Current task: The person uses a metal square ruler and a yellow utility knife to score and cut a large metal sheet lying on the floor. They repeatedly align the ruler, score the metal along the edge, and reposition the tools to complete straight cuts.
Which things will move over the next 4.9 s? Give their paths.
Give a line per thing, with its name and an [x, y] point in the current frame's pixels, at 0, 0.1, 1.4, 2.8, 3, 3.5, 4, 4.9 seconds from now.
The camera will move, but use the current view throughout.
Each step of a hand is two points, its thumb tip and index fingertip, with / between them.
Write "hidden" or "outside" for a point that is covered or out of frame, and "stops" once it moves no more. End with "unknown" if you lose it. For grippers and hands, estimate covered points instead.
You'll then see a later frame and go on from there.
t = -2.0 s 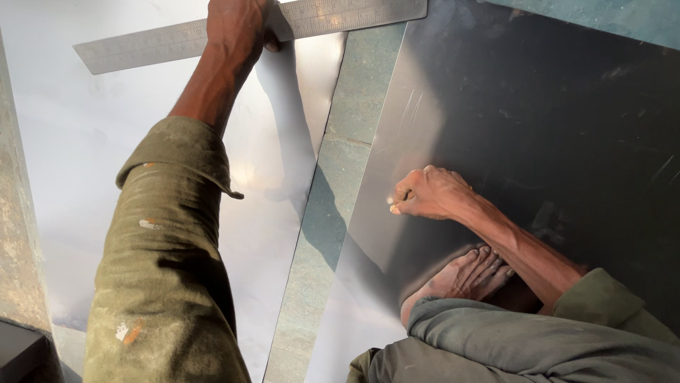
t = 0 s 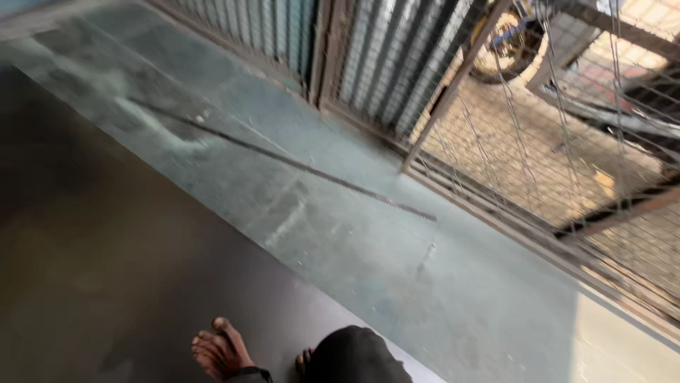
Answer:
metal L-shaped square ruler: hidden hidden [96, 243] [4, 140] [24, 157] [53, 167] [46, 159] [57, 171]
left hand: [251, 369]/[223, 348] [244, 348]/[217, 326] [110, 290]/[83, 311] [58, 164]/[34, 175] [67, 177]/[38, 189] [80, 180]/[48, 193] [71, 176]/[42, 187] [82, 185]/[51, 194]
right hand: [236, 309]/[223, 295] [237, 259]/[227, 244] [163, 111]/[155, 83] outside outside outside outside outside

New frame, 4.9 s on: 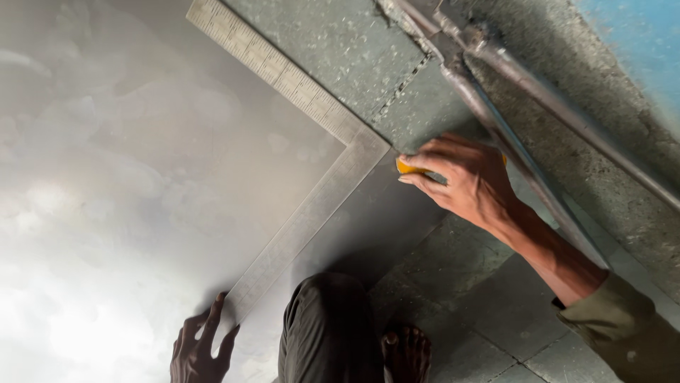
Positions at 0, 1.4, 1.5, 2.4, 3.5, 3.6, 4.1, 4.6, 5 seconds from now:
metal L-shaped square ruler: [321, 202] [334, 192] [334, 192] [329, 184] [331, 179] stops
yellow utility knife: [416, 166] [454, 141] [514, 149] [434, 204] [401, 161] [399, 161] [402, 158] [409, 192] [399, 157]
left hand: [233, 332]/[219, 298] [237, 328]/[223, 294] [238, 328]/[225, 293] [236, 324]/[220, 288] stops
right hand: [407, 179]/[406, 158] [420, 164]/[428, 162] [448, 203]/[452, 197] [422, 204]/[428, 196] [386, 173]/[384, 156] [387, 171]/[385, 154] [392, 172]/[390, 157] [396, 210]/[391, 190] [393, 172]/[389, 158]

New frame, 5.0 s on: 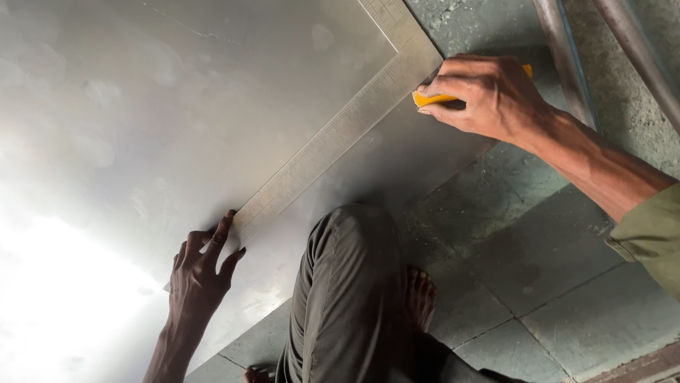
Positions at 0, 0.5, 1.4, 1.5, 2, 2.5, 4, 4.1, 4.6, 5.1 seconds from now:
metal L-shaped square ruler: [356, 119] [353, 131] [327, 144] [328, 146] [319, 179] [323, 167] [306, 163] [308, 160] [309, 160] [323, 145]
yellow utility knife: [440, 97] [458, 167] [407, 153] [406, 154] [398, 173] [400, 169] [287, 223] [285, 224] [290, 253] [282, 219]
left hand: [241, 257]/[229, 218] [234, 259]/[226, 221] [221, 272]/[213, 237] [221, 273]/[212, 236] [189, 305]/[169, 279] [194, 296]/[183, 270] [231, 256]/[212, 231] [231, 256]/[213, 232] [227, 252]/[204, 240] [230, 249]/[200, 241]
right hand: [429, 113]/[429, 96] [439, 183]/[433, 154] [387, 170]/[412, 91] [389, 170]/[411, 93] [412, 173]/[410, 113] [412, 168]/[412, 109] [274, 234]/[276, 222] [271, 234]/[274, 221] [278, 262]/[276, 248] [271, 230]/[282, 222]

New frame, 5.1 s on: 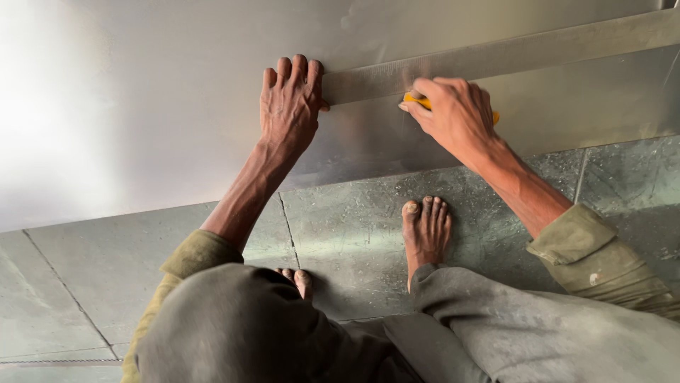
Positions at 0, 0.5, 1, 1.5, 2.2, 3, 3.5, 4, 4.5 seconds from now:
metal L-shaped square ruler: [552, 46] [544, 51] [533, 52] [540, 48] [548, 44] [540, 45] [542, 43] [315, 78] [292, 92]
yellow utility knife: [425, 103] [417, 110] [412, 106] [417, 104] [410, 106] [412, 105] [420, 184] [416, 112] [412, 32]
left hand: [324, 107]/[312, 73] [325, 103]/[315, 67] [324, 103]/[315, 70] [322, 100]/[315, 66] [320, 102]/[315, 65] [323, 93]/[316, 64] [324, 95]/[317, 58] [155, 114]/[122, 89] [204, 126]/[206, 87]
right hand: [404, 108]/[420, 106] [401, 117]/[409, 102] [394, 117]/[408, 111] [404, 113]/[408, 97] [395, 112]/[401, 97] [394, 120]/[400, 104] [398, 181]/[402, 173] [454, 77]/[470, 23] [397, 65]/[412, 44]

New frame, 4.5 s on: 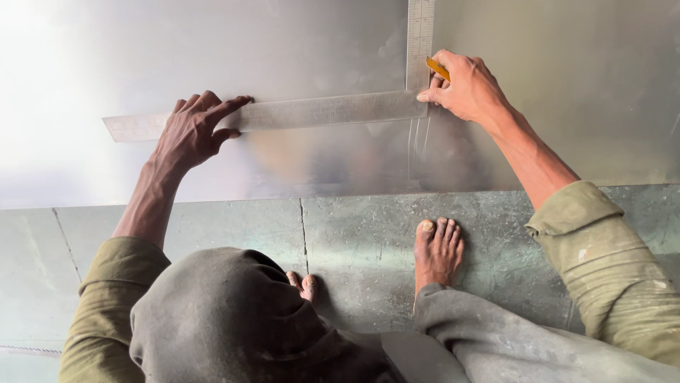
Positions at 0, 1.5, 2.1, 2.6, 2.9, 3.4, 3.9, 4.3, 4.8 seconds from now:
yellow utility knife: [439, 69] [437, 136] [431, 138] [426, 152] [430, 136] [419, 178] [422, 133] [423, 135] [413, 203]
right hand: [423, 96]/[438, 79] [433, 147]/[432, 131] [412, 143]/[420, 128] [403, 168]/[410, 161] [414, 145]/[419, 132] [404, 184]/[408, 169] [405, 139]/[415, 128] [408, 147]/[412, 133] [403, 198]/[397, 182]

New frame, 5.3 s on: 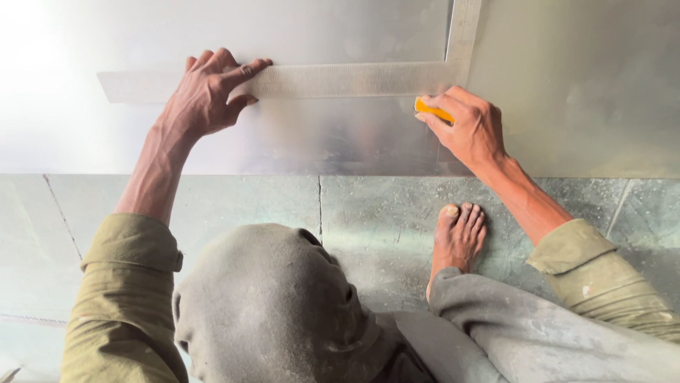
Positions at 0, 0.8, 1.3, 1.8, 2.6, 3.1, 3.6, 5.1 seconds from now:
metal L-shaped square ruler: [353, 80] [356, 80] [357, 79] [309, 78] [313, 94] [322, 106] [330, 109] [350, 74]
yellow utility knife: [438, 111] [437, 109] [434, 74] [432, 37] [430, 59] [435, 75] [430, 85] [350, 102]
left hand: [255, 102]/[268, 64] [254, 101]/[268, 64] [253, 96]/[267, 62] [210, 96]/[218, 60] [106, 110]/[88, 90] [113, 117]/[91, 94] [118, 111]/[110, 88] [142, 81]/[145, 54]
right hand: [422, 118]/[427, 105] [426, 114]/[431, 98] [455, 77]/[485, 25] [417, 68]/[443, 54] [420, 87]/[443, 56] [423, 101]/[449, 68] [418, 106]/[439, 92] [334, 117]/[345, 102]

